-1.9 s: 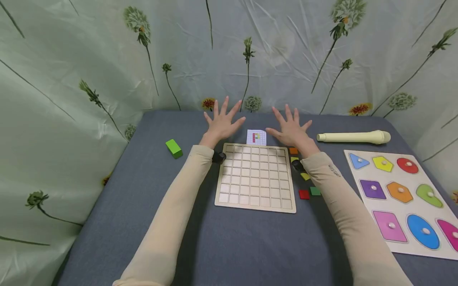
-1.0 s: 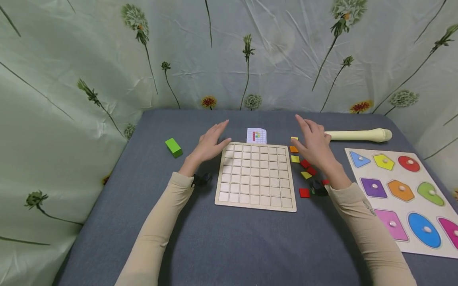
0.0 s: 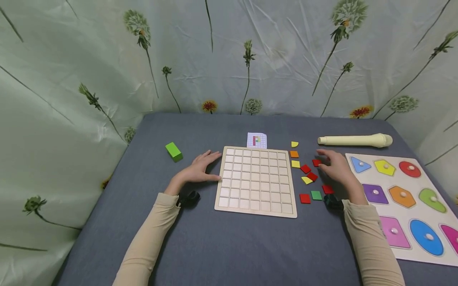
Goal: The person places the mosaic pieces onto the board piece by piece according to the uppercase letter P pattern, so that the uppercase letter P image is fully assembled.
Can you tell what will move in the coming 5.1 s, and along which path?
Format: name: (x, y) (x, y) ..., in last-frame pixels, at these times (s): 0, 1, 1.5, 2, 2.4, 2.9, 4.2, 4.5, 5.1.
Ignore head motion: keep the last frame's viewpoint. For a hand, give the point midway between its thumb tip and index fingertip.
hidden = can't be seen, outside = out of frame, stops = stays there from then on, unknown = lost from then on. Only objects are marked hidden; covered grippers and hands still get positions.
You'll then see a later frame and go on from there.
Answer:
red square mosaic tile: (316, 163) (315, 164) (307, 161) (295, 160) (282, 161) (268, 162) (248, 159) stops
right hand: (318, 158) (315, 164) (307, 163) (294, 161) (281, 162) (266, 163) (246, 160) (245, 160) (259, 160)

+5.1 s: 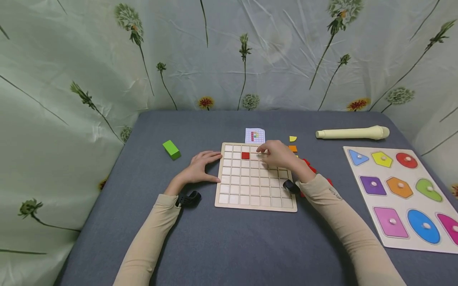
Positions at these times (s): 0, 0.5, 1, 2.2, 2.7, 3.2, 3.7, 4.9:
red square mosaic tile: (306, 162) hidden hidden (303, 163) (303, 162) (300, 162) (292, 163) (267, 162)
right hand: (258, 156) (273, 157) (290, 158) (303, 164) (304, 164) (301, 165) (292, 165) (266, 165)

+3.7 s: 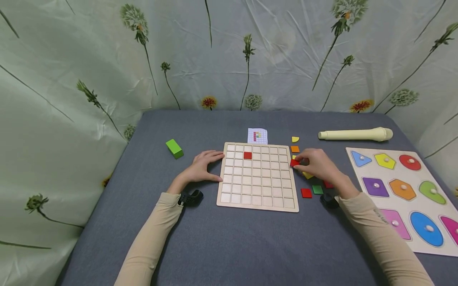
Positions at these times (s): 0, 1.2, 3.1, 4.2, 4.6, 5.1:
red square mosaic tile: (294, 163) (270, 162) (247, 162) stops
right hand: (294, 165) (268, 165) (246, 164) (272, 160) (284, 162) (302, 164)

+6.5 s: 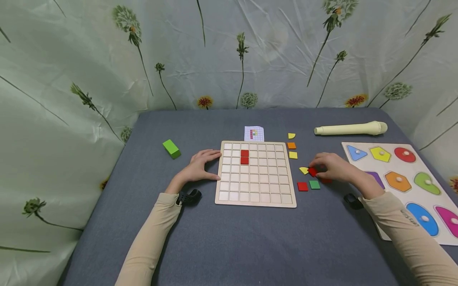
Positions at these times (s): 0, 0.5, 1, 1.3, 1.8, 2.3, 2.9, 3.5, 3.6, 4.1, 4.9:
red square mosaic tile: (313, 172) (309, 169) (303, 167) (298, 166) (290, 165) (278, 165) (266, 166) (256, 165) (253, 166) (248, 167) (244, 169)
right hand: (312, 172) (309, 171) (304, 170) (298, 168) (289, 168) (277, 168) (264, 168) (254, 168) (252, 168) (246, 169) (242, 170)

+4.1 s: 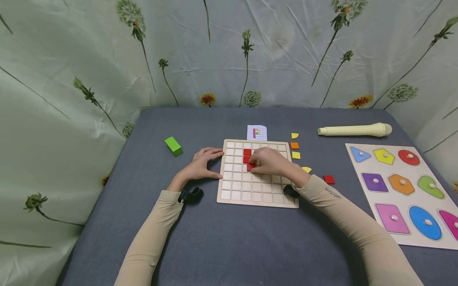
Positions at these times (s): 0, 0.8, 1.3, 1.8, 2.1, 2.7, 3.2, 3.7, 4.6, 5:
red square mosaic tile: (305, 187) (305, 187) (305, 187) (305, 187) (305, 187) (305, 187) (304, 186) (302, 186) (288, 181) (276, 180)
right hand: (249, 169) (245, 169) (252, 169) (268, 172) (278, 174) (293, 180) (301, 188) (300, 189) (285, 184) (274, 183)

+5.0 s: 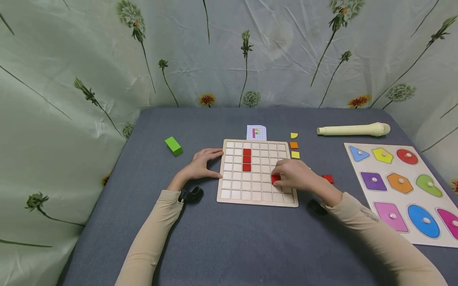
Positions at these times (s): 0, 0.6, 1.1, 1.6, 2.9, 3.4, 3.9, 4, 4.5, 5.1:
red square mosaic tile: (276, 180) (262, 177) (254, 177) (249, 176) stops
right hand: (273, 182) (259, 181) (251, 179) (245, 178) (258, 173) (273, 172) (290, 171) (293, 171) (305, 171) (318, 172)

